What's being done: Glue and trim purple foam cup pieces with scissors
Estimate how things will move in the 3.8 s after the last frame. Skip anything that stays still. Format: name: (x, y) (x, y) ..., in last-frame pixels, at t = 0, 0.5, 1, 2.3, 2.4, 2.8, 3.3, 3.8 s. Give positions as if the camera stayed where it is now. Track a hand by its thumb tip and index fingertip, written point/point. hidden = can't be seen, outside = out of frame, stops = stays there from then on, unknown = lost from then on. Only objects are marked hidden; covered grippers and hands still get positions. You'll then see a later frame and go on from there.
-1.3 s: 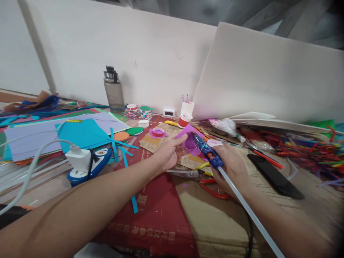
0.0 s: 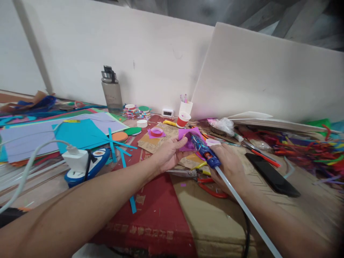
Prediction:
purple foam cup piece: (189, 139) (186, 138) (189, 141) (185, 137) (186, 139) (188, 137) (182, 134) (184, 134)
left hand: (189, 138)/(193, 136) (188, 138)/(189, 133) (187, 135)/(189, 135) (180, 132)/(183, 130) (183, 134)/(186, 132) (185, 134)/(189, 133) (186, 133)/(186, 130) (189, 137)/(190, 134)
right hand: (211, 159)/(205, 152) (213, 159)/(206, 152) (211, 161)/(203, 153) (209, 159)/(204, 152) (209, 158)/(204, 152) (202, 158)/(201, 155) (207, 154)/(205, 149) (202, 158)/(200, 154)

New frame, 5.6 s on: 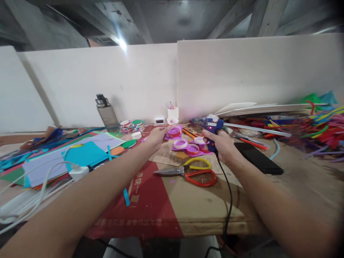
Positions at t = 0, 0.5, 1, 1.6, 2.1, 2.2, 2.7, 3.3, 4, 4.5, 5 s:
blue hot glue gun: (210, 127) (211, 126) (201, 134) (194, 141) (196, 138) (197, 137) (197, 136) (193, 142) (192, 143) (194, 142) (188, 147)
purple foam cup piece: (174, 132) (186, 136) (186, 136) hidden hidden hidden hidden hidden hidden hidden hidden
purple foam cup piece: (146, 139) (146, 139) (146, 139) (150, 137) (166, 137) (168, 137) (174, 138) (172, 137) (172, 137) (172, 136) (172, 140)
left hand: (174, 126)/(172, 129) (181, 126)/(177, 130) (146, 134)/(146, 139) (144, 135)/(144, 138) (162, 135)/(159, 134) (166, 135)/(162, 132) (176, 140)/(174, 136) (177, 139)/(179, 133) (178, 142)/(179, 133) (179, 143)/(176, 132) (171, 136)/(176, 135)
right hand: (200, 131)/(204, 132) (202, 130)/(205, 133) (192, 139)/(198, 144) (186, 147)/(192, 154) (186, 144)/(191, 148) (187, 143)/(192, 147) (188, 144)/(190, 145) (190, 148)/(189, 145) (190, 150)/(189, 148) (194, 148)/(193, 146) (192, 153)/(187, 148)

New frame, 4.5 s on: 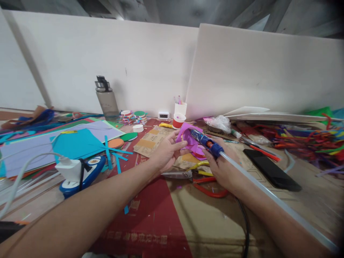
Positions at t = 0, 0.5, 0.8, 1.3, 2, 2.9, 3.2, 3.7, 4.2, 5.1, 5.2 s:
blue hot glue gun: (207, 144) (200, 149) (200, 151) (202, 147) (201, 148) (204, 148) (200, 152) (199, 152) (200, 150) (203, 148) (204, 149)
purple foam cup piece: (188, 135) (185, 140) (185, 139) (186, 140) (189, 139) (186, 139) (184, 143) (186, 143) (190, 140) stops
left hand: (191, 143)/(188, 131) (180, 133)/(187, 133) (181, 133)/(188, 132) (182, 136)/(186, 135) (184, 139)/(188, 135) (185, 146)/(185, 135) (179, 134)/(186, 135) (180, 133)/(186, 133) stops
right hand: (206, 151)/(205, 148) (204, 157)/(199, 149) (206, 157)/(199, 151) (206, 153)/(202, 149) (206, 155)/(202, 153) (207, 153)/(204, 151) (205, 158)/(201, 155) (206, 157)/(201, 154) (207, 157)/(202, 154) (209, 154)/(204, 150) (208, 154)/(204, 152)

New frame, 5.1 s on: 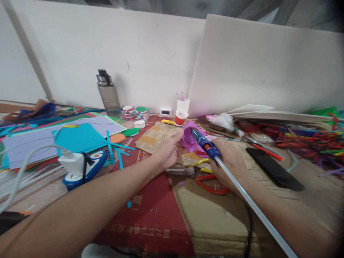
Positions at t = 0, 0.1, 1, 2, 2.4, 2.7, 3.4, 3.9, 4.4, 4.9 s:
left hand: (184, 131)/(189, 132) (185, 132)/(190, 133) (187, 133)/(188, 134) (190, 134)/(189, 131) (187, 132)/(188, 131) (188, 133)/(187, 133) (189, 135)/(190, 130) stops

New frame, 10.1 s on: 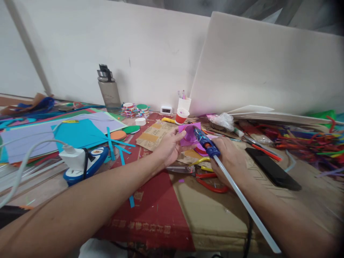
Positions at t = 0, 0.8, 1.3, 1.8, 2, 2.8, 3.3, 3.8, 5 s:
blue hot glue gun: (207, 143) (206, 143) (205, 145) (211, 142) (209, 143) (217, 137) (243, 125) (236, 133) hidden
purple foam cup piece: (189, 134) (188, 134) (184, 129) (185, 131) (182, 128) (181, 130) (184, 132) (176, 124) (174, 129)
left hand: (188, 132)/(189, 128) (187, 130)/(191, 128) (186, 129)/(186, 124) (182, 128)/(184, 127) (183, 126)/(182, 123) (181, 125)/(181, 127) (181, 128)/(182, 126) (180, 120)/(177, 119) (214, 157)/(211, 158)
right hand: (214, 152)/(208, 146) (213, 153)/(206, 146) (211, 153)/(206, 149) (205, 146)/(203, 147) (205, 148)/(203, 145) (206, 142)/(210, 149) (233, 126)/(230, 132) (225, 133)/(226, 137) unknown

